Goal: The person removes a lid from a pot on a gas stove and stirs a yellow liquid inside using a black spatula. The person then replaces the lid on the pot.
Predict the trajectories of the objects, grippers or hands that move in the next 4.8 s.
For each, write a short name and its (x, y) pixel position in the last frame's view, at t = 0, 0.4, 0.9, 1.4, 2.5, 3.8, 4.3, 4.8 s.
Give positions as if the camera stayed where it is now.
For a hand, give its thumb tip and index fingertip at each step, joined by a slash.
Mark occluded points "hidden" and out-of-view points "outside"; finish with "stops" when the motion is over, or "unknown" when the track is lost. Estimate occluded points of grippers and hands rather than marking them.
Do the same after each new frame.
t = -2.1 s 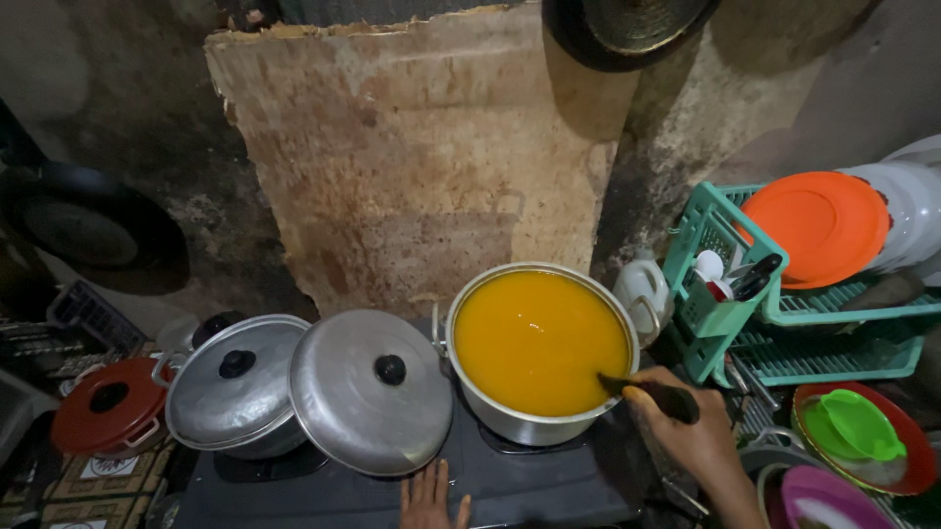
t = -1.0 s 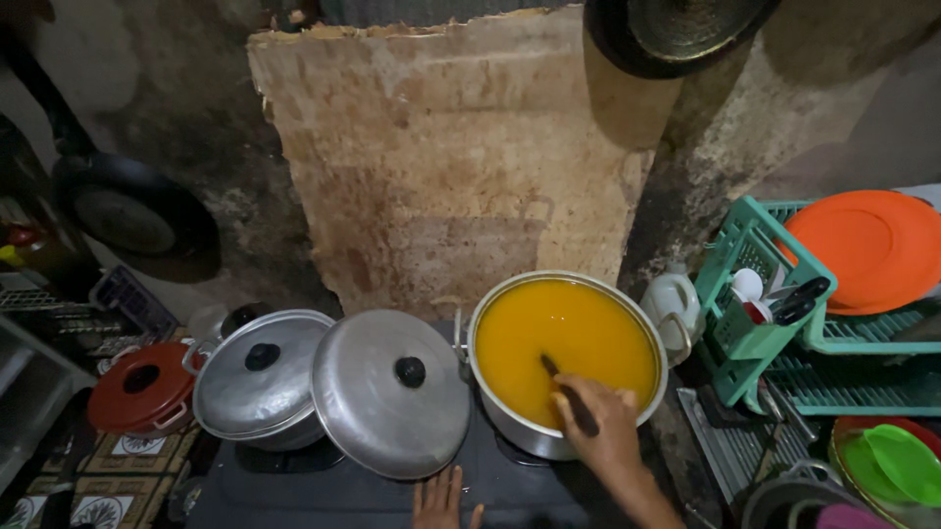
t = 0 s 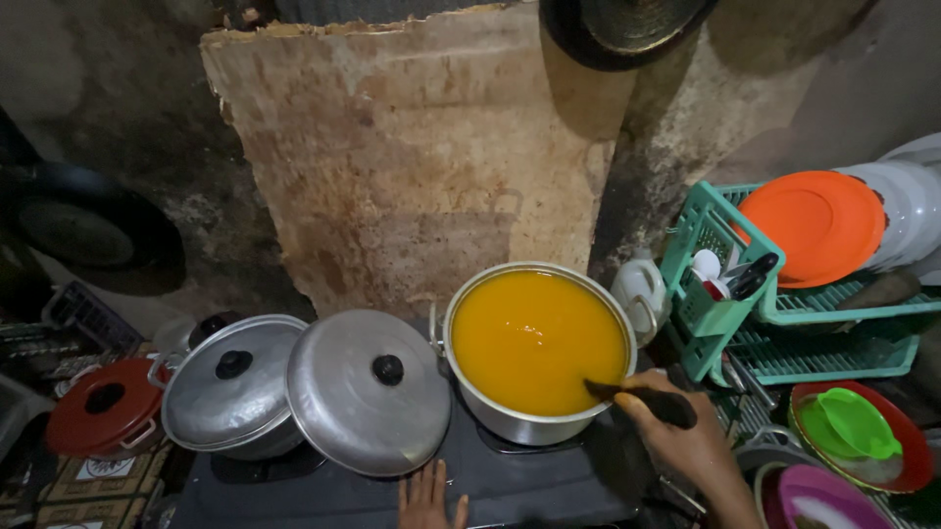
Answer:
black spatula: (640, 398) (578, 403) (559, 385) (634, 372) (588, 403) (642, 382) (609, 403) (561, 388)
right hand: (623, 400)/(625, 387) (568, 408)/(572, 397) (547, 392)/(551, 377) (621, 373)/(626, 361) (577, 405)/(577, 399) (623, 383)/(628, 370) (599, 406)/(597, 398) (550, 395)/(553, 376)

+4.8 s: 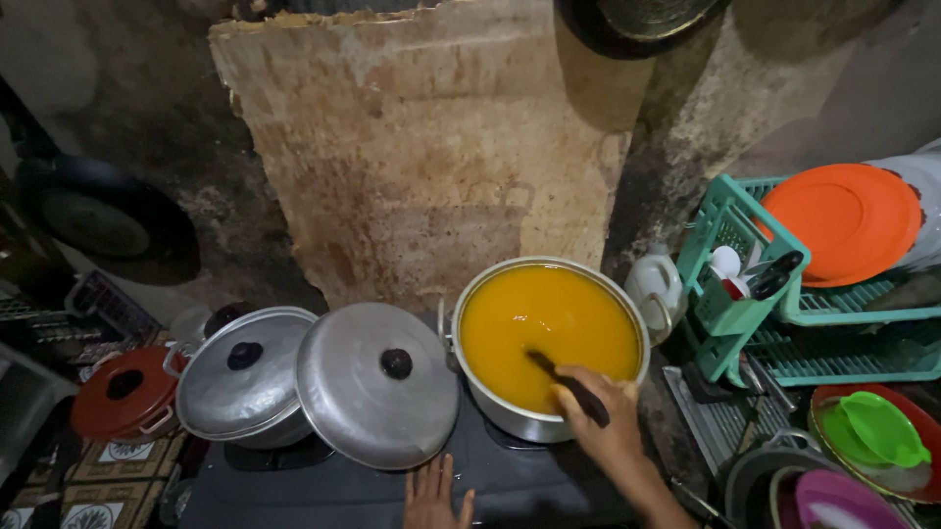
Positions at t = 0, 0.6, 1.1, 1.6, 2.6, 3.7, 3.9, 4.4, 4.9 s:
black spatula: (569, 385) (652, 378) (643, 405) (556, 403) (655, 382) (544, 394) (568, 384) (640, 403) (608, 409)
right hand: (558, 392)/(562, 373) (637, 381)/(643, 365) (628, 404)/(627, 398) (540, 413)/(544, 395) (635, 380)/(642, 368) (531, 399)/(533, 378) (556, 389)/(559, 368) (619, 408)/(629, 391) (592, 411)/(594, 401)

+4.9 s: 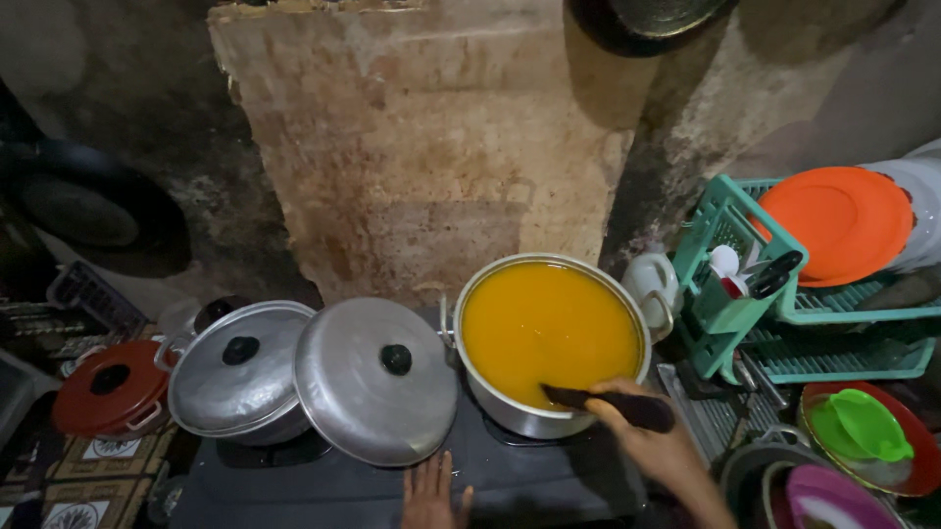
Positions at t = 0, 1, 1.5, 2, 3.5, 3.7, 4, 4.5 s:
black spatula: (607, 403) (619, 373) (655, 388) (565, 392) hidden (577, 388) (566, 393) (610, 356)
right hand: (591, 405)/(593, 395) (605, 379)/(610, 358) (638, 384)/(638, 378) (556, 396)/(557, 383) unknown

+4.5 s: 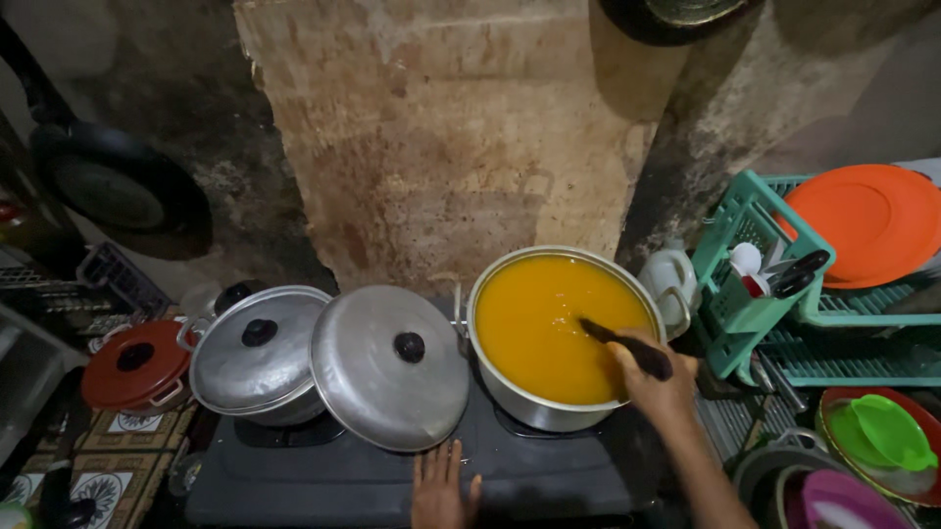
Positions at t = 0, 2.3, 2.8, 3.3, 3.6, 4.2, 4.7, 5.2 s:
black spatula: (625, 344) hidden hidden (582, 351) (641, 390) (572, 383) (620, 357) (649, 391)

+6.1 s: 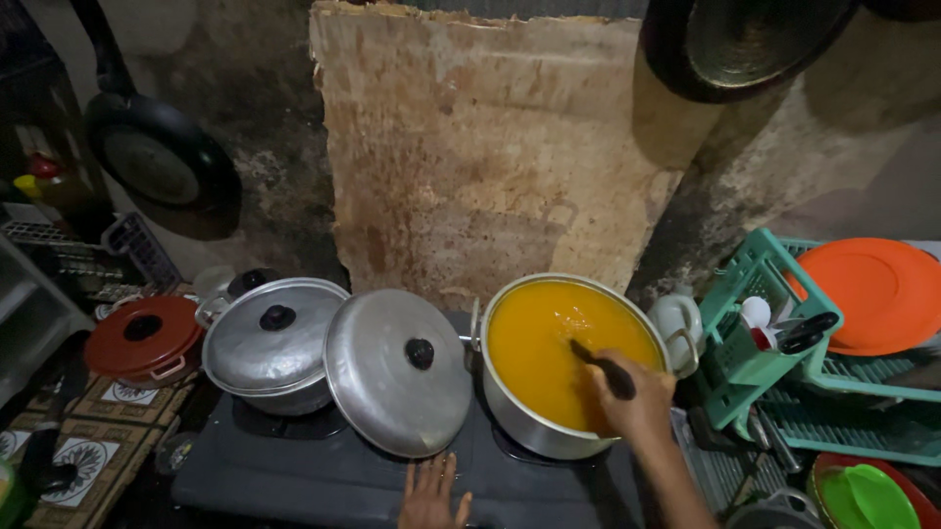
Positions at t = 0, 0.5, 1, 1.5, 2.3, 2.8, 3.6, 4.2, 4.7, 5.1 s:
black spatula: (601, 366) (684, 400) (613, 411) (605, 379) (674, 423) (599, 401) (671, 424) (581, 412) (608, 392) (686, 414)
right hand: (593, 370)/(597, 356) (670, 395)/(672, 388) (609, 414)/(607, 404) (599, 385)/(603, 370) (662, 420)/(659, 416) (593, 403)/(597, 395) (648, 422)/(653, 408) (573, 417)/(576, 404) (598, 399)/(601, 375) (662, 409)/(671, 401)

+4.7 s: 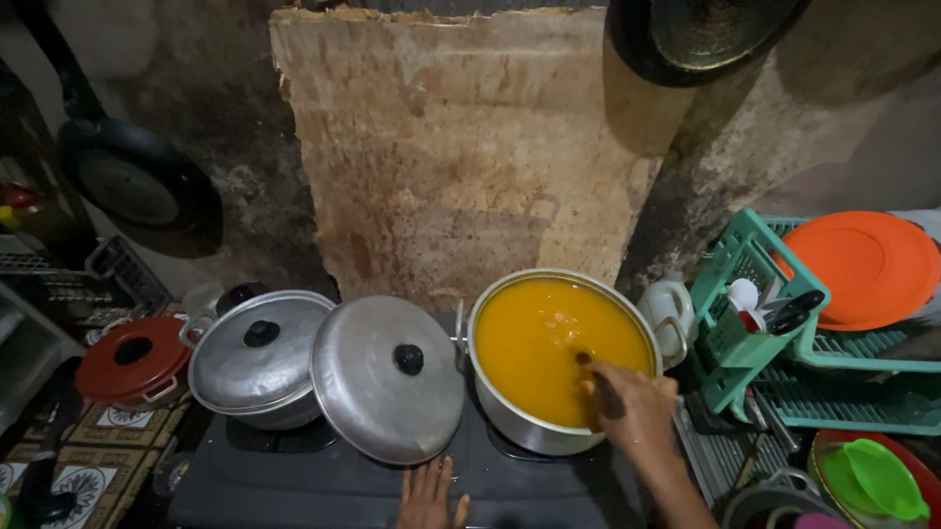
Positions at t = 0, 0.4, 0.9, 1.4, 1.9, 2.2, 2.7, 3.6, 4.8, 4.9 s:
black spatula: (600, 385) (679, 403) (601, 412) (593, 382) (669, 401) (658, 410) (579, 387) (646, 416) (668, 407) (671, 412)
right hand: (590, 393)/(592, 368) (654, 399)/(664, 390) (594, 416)/(593, 407) (583, 392)/(585, 367) (649, 403)/(654, 391) (650, 407)/(645, 401) (569, 394)/(573, 378) (629, 422)/(628, 408) (647, 402)/(653, 396) (652, 408)/(653, 403)

